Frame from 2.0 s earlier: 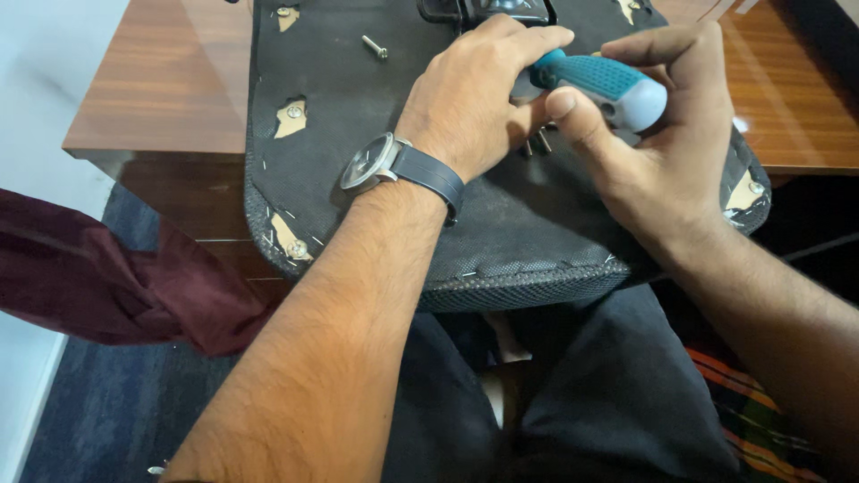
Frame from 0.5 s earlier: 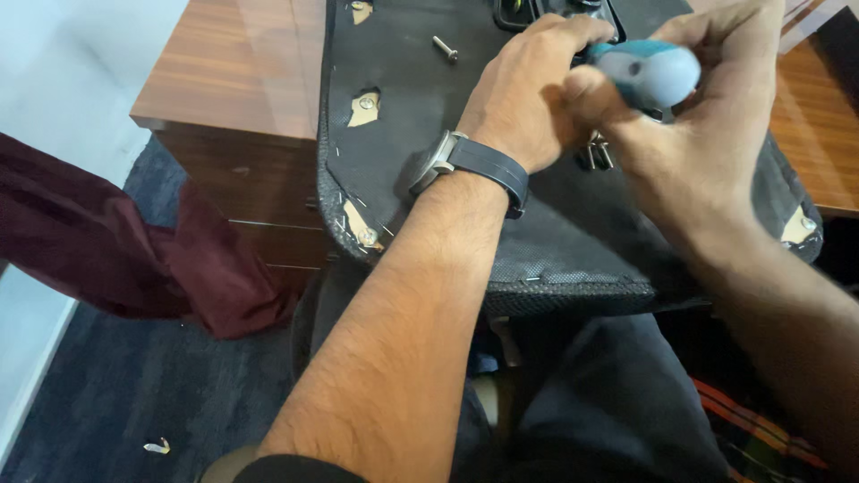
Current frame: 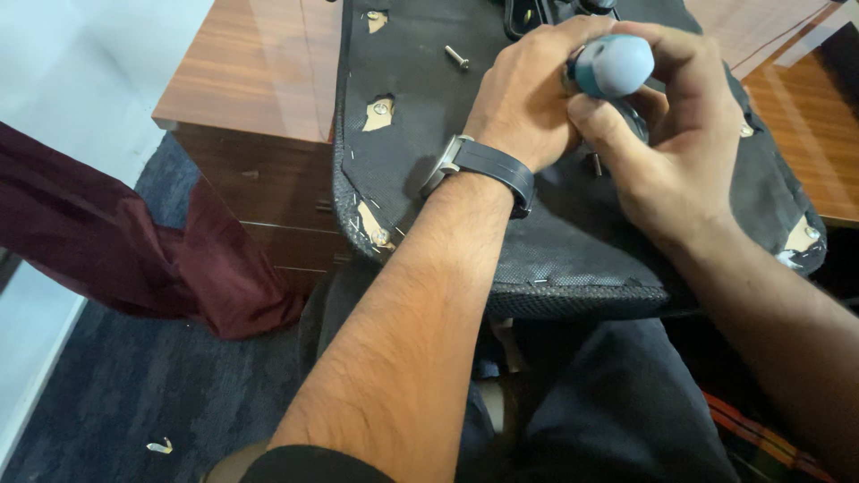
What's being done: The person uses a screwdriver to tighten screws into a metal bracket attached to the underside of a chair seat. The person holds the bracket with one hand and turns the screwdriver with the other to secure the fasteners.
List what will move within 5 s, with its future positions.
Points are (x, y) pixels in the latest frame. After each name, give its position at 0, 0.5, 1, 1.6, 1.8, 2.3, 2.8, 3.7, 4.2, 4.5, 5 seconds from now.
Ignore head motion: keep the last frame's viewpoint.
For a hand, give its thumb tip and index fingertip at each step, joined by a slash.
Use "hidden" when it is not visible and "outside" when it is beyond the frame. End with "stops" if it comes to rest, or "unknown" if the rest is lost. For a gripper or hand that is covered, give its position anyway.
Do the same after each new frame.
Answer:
teal and gray screwdriver: (604, 67) (630, 59) (618, 50) (634, 51) (612, 44) (630, 60) (633, 42) (643, 56) (651, 61) (627, 42) (640, 55)
left hand: (597, 72)/(613, 14) (600, 97)/(609, 30) (603, 74)/(619, 17) (589, 69)/(602, 21) (594, 73)/(612, 30) (591, 80)/(610, 28) (612, 75)/(612, 17) (616, 78)/(618, 31) (584, 80)/(602, 30) (605, 80)/(621, 19) (612, 71)/(617, 20)
right hand: (588, 113)/(631, 47) (557, 84)/(622, 46) (569, 81)/(620, 40) (581, 76)/(643, 31) (589, 89)/(624, 35) (585, 88)/(621, 42) (591, 78)/(631, 34) (588, 80)/(622, 38) (588, 81)/(637, 41) (594, 88)/(631, 46) (588, 80)/(642, 32)

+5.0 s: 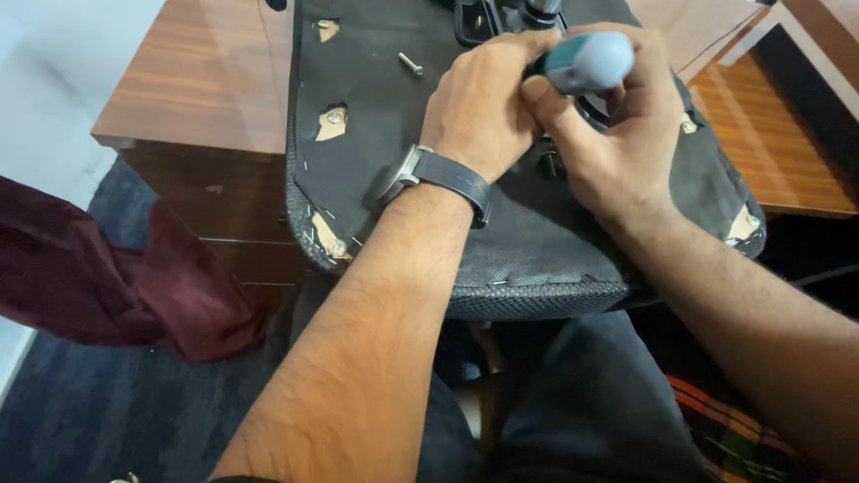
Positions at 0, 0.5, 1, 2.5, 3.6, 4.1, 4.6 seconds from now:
left hand: (559, 78)/(559, 29) (547, 100)/(552, 41) (547, 96)/(552, 43) (531, 99)/(553, 46) (547, 105)/(572, 28) (540, 101)/(551, 44) (555, 91)/(572, 22)
right hand: (534, 88)/(580, 41) (544, 83)/(602, 42) (544, 82)/(597, 38) (553, 101)/(575, 42) (541, 88)/(608, 38) (536, 104)/(567, 46) (543, 106)/(582, 37)

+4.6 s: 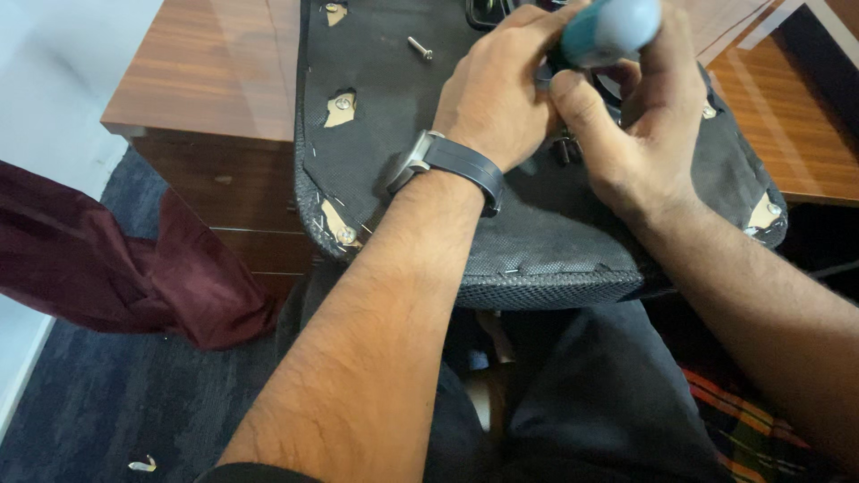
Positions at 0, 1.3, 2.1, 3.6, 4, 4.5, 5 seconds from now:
teal and gray screwdriver: (601, 32) (601, 47) (604, 54) (635, 47) (626, 61) (627, 56) (636, 62)
left hand: (575, 76)/(596, 3) (543, 81)/(566, 18) (544, 89)/(575, 21) (565, 91)/(595, 19) (549, 99)/(596, 26) (571, 101)/(600, 30) (581, 94)/(598, 25)
right hand: (563, 91)/(607, 17) (558, 85)/(619, 20) (563, 84)/(605, 37) (582, 89)/(633, 15) (579, 97)/(632, 24) (581, 89)/(621, 28) (587, 88)/(623, 35)

